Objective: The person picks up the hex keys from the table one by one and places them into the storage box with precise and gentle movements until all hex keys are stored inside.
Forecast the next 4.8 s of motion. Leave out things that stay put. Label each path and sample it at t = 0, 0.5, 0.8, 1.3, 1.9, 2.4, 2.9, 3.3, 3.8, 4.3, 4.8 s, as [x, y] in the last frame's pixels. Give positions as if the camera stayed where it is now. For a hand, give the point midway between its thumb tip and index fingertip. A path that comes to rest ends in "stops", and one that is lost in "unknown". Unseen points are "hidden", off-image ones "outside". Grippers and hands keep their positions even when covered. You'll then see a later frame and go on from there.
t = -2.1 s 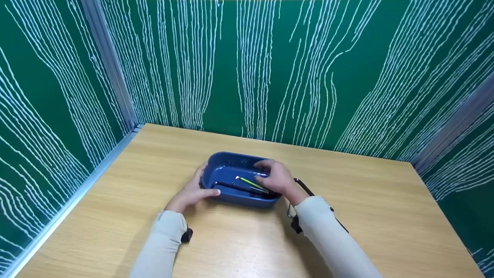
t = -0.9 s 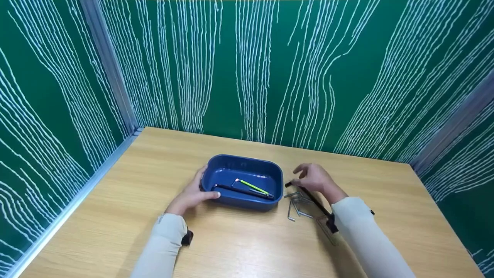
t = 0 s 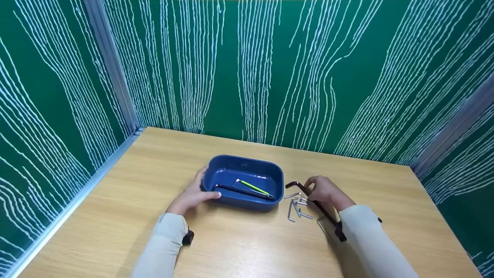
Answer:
large black hex key: [317, 204] [317, 204] [317, 204] [318, 200] [318, 191] [318, 183] [319, 177] [315, 173] [303, 168] [288, 166] [268, 163]
right hand: [317, 192] [317, 194] [318, 194] [317, 191] [315, 184] [315, 177] [317, 172] [313, 168] [300, 162] [283, 160] [264, 158]

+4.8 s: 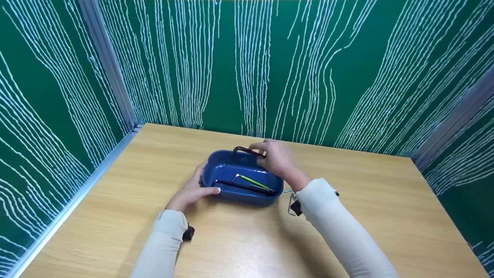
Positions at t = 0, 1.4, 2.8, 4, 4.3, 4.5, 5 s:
large black hex key: [268, 158] [244, 164] [242, 175] [240, 183] stops
right hand: [264, 153] [241, 161] [240, 169] [241, 176] [241, 177] [241, 177] [238, 172]

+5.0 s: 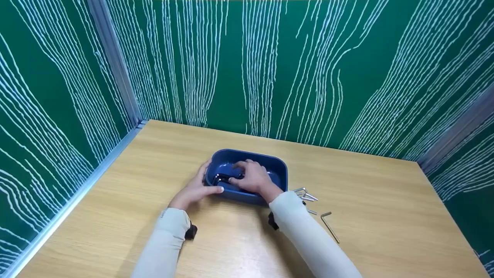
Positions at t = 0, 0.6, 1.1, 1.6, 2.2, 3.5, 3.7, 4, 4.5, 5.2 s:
small silver hex key: [299, 189] [299, 189] [299, 189] [299, 189] [299, 189] [295, 189] [295, 187] [296, 187] [299, 180] [293, 165]
right hand: [241, 172] [250, 164] [272, 160] [295, 165] [306, 183] [309, 187] [310, 187] [310, 187] [312, 182] [308, 167]

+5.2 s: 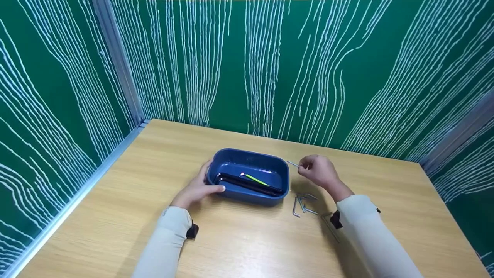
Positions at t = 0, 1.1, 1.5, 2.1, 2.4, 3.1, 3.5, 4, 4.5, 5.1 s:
small silver hex key: [295, 164] [273, 167] [264, 170] [254, 178] [255, 183] [257, 186] stops
right hand: [309, 167] [287, 168] [279, 171] [271, 178] [271, 182] [271, 184] [271, 185] [273, 185] [270, 183] [266, 180]

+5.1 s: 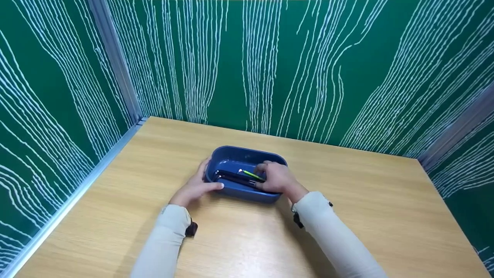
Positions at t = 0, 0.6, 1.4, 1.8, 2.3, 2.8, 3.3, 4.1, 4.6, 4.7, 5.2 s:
small silver hex key: [309, 193] [309, 193] [309, 193] [309, 193] [309, 193] [309, 193] [311, 193] [311, 190] [310, 180] [309, 177] [300, 169]
right hand: [264, 177] [264, 177] [281, 167] [291, 168] [304, 172] [314, 184] [317, 190] [317, 190] [316, 179] [316, 177] [306, 168]

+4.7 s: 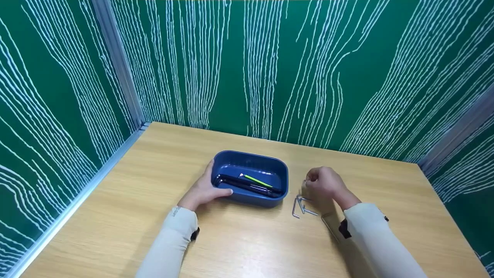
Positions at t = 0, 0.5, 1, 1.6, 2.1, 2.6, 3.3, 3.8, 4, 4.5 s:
small silver hex key: [309, 181] [300, 173] [287, 169] [276, 171] [268, 175] [262, 183] [262, 187] stops
right hand: [317, 182] [306, 173] [294, 168] [284, 170] [276, 174] [270, 181] stops

